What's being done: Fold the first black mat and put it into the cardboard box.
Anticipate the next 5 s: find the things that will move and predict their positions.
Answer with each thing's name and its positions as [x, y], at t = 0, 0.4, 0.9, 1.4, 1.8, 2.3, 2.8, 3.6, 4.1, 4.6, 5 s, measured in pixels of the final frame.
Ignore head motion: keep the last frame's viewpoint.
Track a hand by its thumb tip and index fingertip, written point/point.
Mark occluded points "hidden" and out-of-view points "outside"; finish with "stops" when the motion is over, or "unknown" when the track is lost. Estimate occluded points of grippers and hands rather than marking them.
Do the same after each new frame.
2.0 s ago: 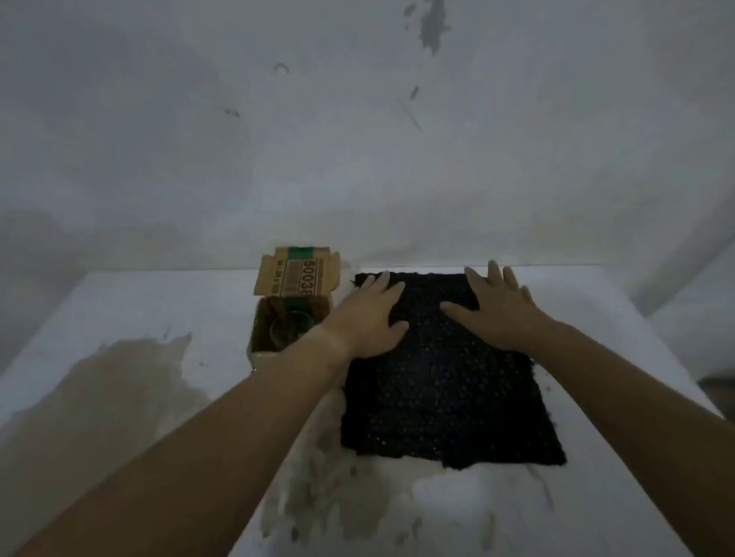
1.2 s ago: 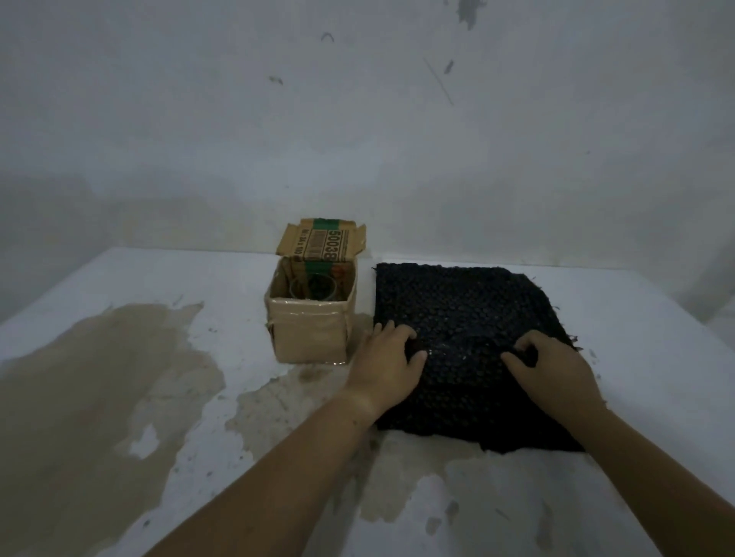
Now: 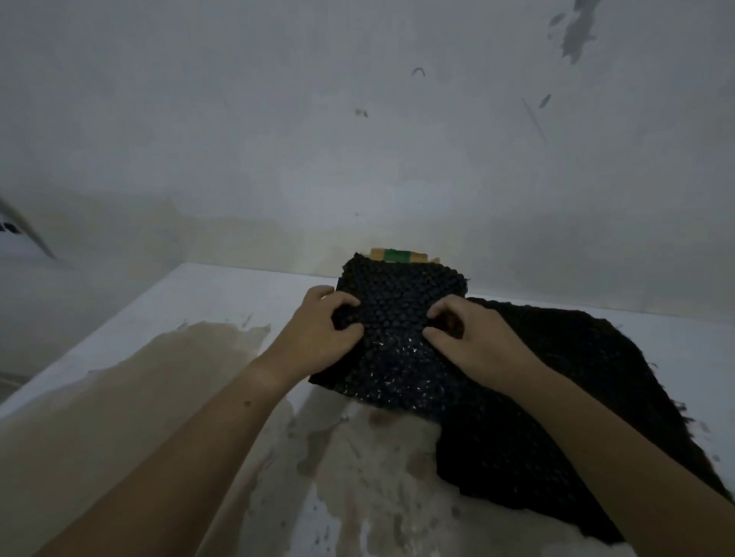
black bubble-wrap mat: [396, 333] [392, 324] [390, 332] [389, 336] [392, 348] [391, 349] [390, 361] [392, 347] [394, 345] [393, 348] [400, 349]
left hand: [361, 324]/[360, 302] [367, 337]/[360, 326] [377, 354]/[366, 351] [369, 334]/[370, 280] [374, 352]/[381, 333] [371, 348]/[370, 333] [373, 367]/[368, 380] [371, 351]/[368, 368] [370, 353]/[391, 322] [366, 357]/[373, 337] [363, 354]/[382, 336]
right hand: [424, 329]/[428, 321] [403, 338]/[406, 313] [396, 364]/[407, 344] [406, 343]/[410, 314] [396, 362]/[406, 359] [401, 342]/[404, 333] [397, 404]/[412, 377] [395, 362]/[441, 380] [399, 359]/[403, 358] [400, 363]/[439, 387] [414, 384]/[430, 366]

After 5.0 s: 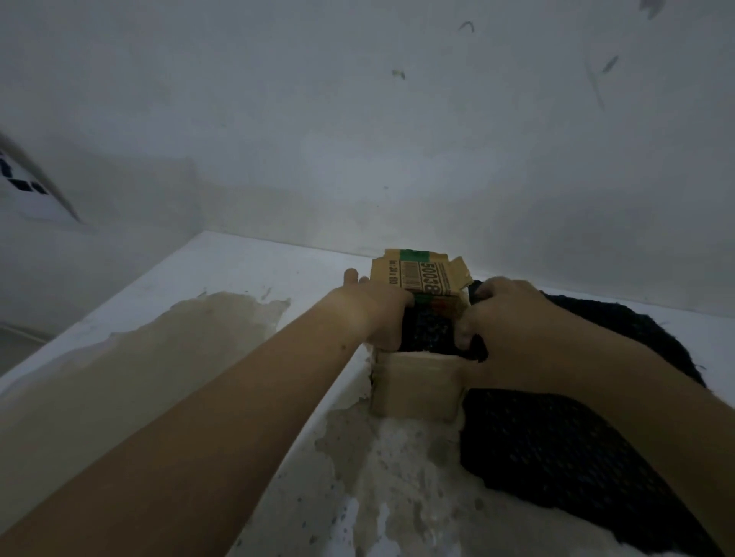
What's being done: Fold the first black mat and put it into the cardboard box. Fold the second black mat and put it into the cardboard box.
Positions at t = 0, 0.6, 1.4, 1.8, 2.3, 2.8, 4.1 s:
black bubble-wrap mat: [557, 408] [557, 408] [557, 408] [557, 408] [557, 408] [706, 472] [426, 380]
left hand: [389, 334]/[408, 316] [392, 369]/[388, 353] [421, 389]/[406, 304] [426, 405]/[424, 305] [516, 464]/[523, 458] [581, 404]/[515, 387] [395, 311]/[392, 258]
right hand: [445, 369]/[462, 350] [445, 390]/[463, 378] [421, 379]/[437, 307] [420, 383]/[427, 303] [560, 482]/[550, 393] [613, 434]/[604, 421] [432, 336]/[440, 311]

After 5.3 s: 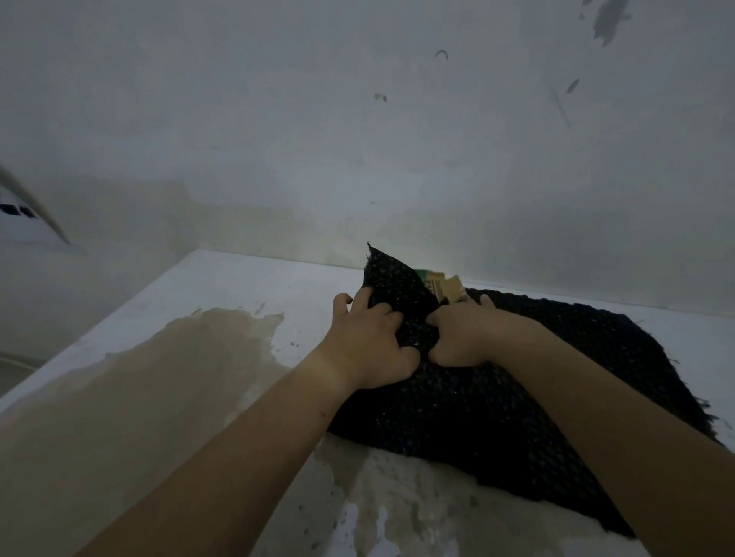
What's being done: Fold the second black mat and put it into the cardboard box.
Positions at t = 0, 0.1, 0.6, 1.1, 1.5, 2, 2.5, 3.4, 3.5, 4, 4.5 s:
left hand: [414, 344]/[398, 339] [414, 343]/[398, 338] [402, 332]/[402, 302] [415, 325]/[398, 327] [406, 342]/[412, 321] [397, 352]/[400, 307] [398, 349]/[405, 312] [403, 325]/[389, 310] [393, 348]/[378, 339] [396, 352]/[385, 371] [391, 387]/[378, 365]
right hand: [432, 353]/[427, 331] [426, 338]/[420, 308] [436, 354]/[423, 321] [434, 344]/[417, 301] [432, 353]/[403, 310] [455, 355]/[460, 343] [418, 370]/[451, 387] [445, 351]/[437, 352] [436, 354]/[444, 347] [444, 399]/[438, 369] [451, 369]/[450, 352]

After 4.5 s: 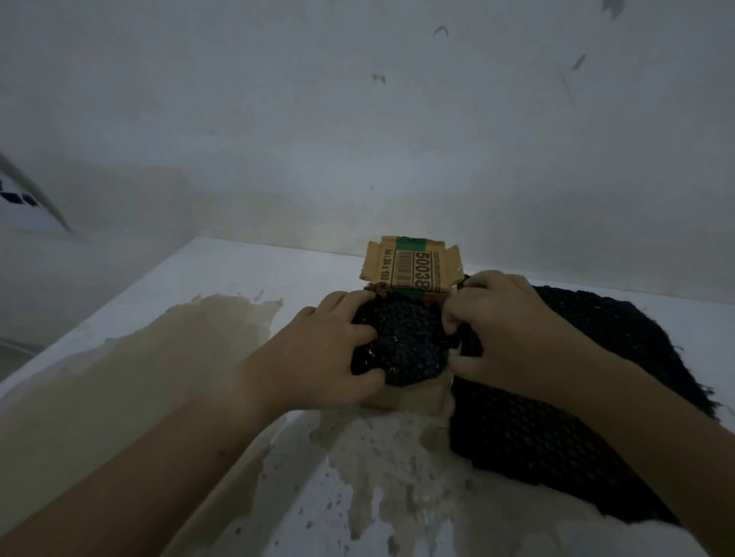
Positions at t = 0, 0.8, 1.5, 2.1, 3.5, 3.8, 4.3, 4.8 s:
black bubble-wrap mat: [408, 339] [411, 321] [405, 323] [405, 323] [399, 322] [398, 323] [408, 327] [411, 326]
left hand: [386, 370]/[374, 349] [385, 326]/[364, 319] [376, 329]/[370, 323] [377, 334]/[369, 353] [397, 338]/[362, 365] [407, 357]/[365, 364] [389, 386]/[389, 295] [394, 394]/[390, 322]
right hand: [447, 353]/[446, 335] [431, 379]/[444, 357] [426, 300]/[405, 295] [413, 313]/[388, 289] [410, 372]/[397, 356] [411, 373]/[395, 354] [438, 384]/[449, 374] [416, 348]/[420, 306]

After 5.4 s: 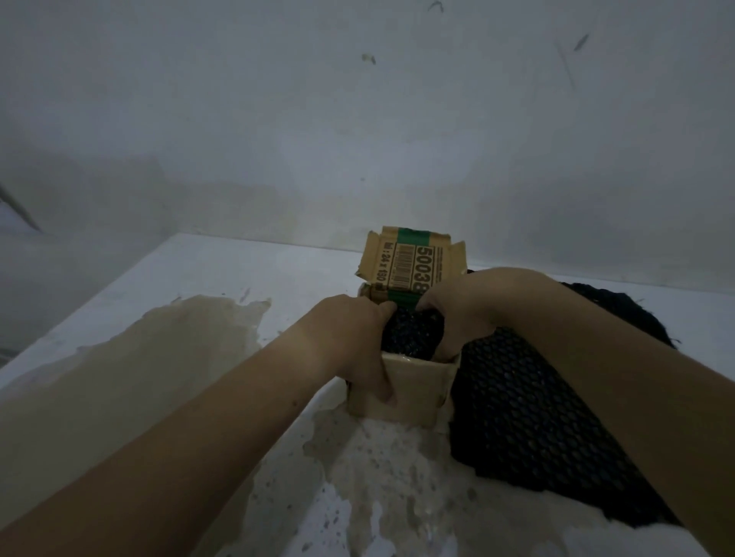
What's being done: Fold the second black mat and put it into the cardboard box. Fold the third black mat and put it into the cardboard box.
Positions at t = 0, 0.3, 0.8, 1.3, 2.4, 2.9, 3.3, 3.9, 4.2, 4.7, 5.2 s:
black bubble-wrap mat: [540, 385] [540, 385] [540, 385] [592, 387] [394, 327] [407, 340] [404, 335] [408, 337] stops
left hand: [391, 403]/[389, 323] [402, 400]/[389, 316] [565, 455]/[574, 429] [525, 398]/[527, 391] [300, 305]/[303, 272] [381, 336]/[374, 284] [387, 337]/[398, 299] [400, 332]/[391, 331] [387, 326]/[389, 257] [384, 330]/[390, 279] [398, 327]/[384, 335]
right hand: [426, 361]/[418, 323] [432, 345]/[411, 301] [626, 405]/[631, 373] [663, 431]/[670, 431] [490, 364]/[490, 314] [451, 319]/[459, 276] [414, 329]/[418, 311] [423, 319]/[430, 301] [423, 323]/[429, 316] [436, 327]/[449, 319] [429, 307]/[441, 305]

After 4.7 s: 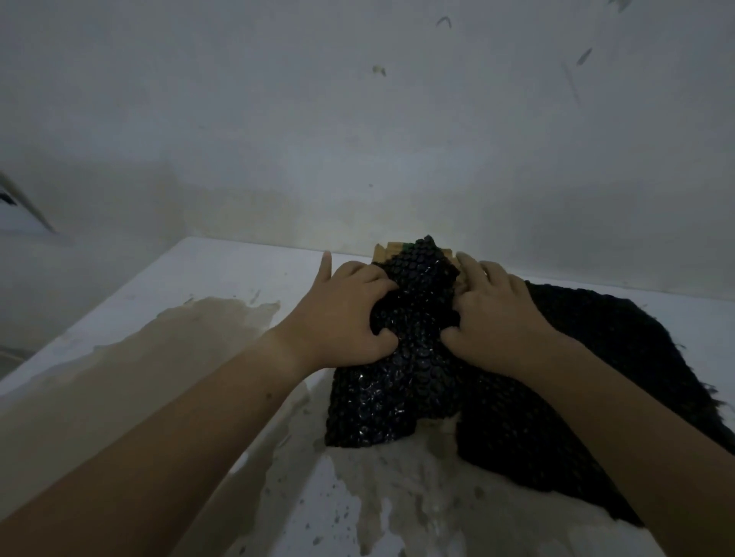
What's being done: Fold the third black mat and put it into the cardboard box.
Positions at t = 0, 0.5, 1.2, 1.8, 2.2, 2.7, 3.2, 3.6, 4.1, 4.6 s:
black bubble-wrap mat: [413, 345] [416, 344] [422, 350] [414, 351] [419, 352] [418, 354] [420, 358] [417, 354] [413, 345] [406, 345]
left hand: [394, 332]/[399, 282] [407, 328]/[394, 336] [406, 321]/[424, 292] [401, 323]/[403, 319] [400, 321]/[428, 302] [405, 323]/[417, 312] [416, 339]/[410, 307] [414, 338]/[408, 307] [405, 339]/[414, 313] [401, 332]/[411, 301]
right hand: [443, 329]/[456, 322] [437, 309]/[449, 307] [437, 325]/[444, 326] [442, 328]/[421, 305] [456, 322]/[450, 302] [430, 337]/[437, 319] [450, 385]/[443, 353] [440, 397]/[445, 358] [444, 405]/[446, 364] [446, 392]/[439, 353]

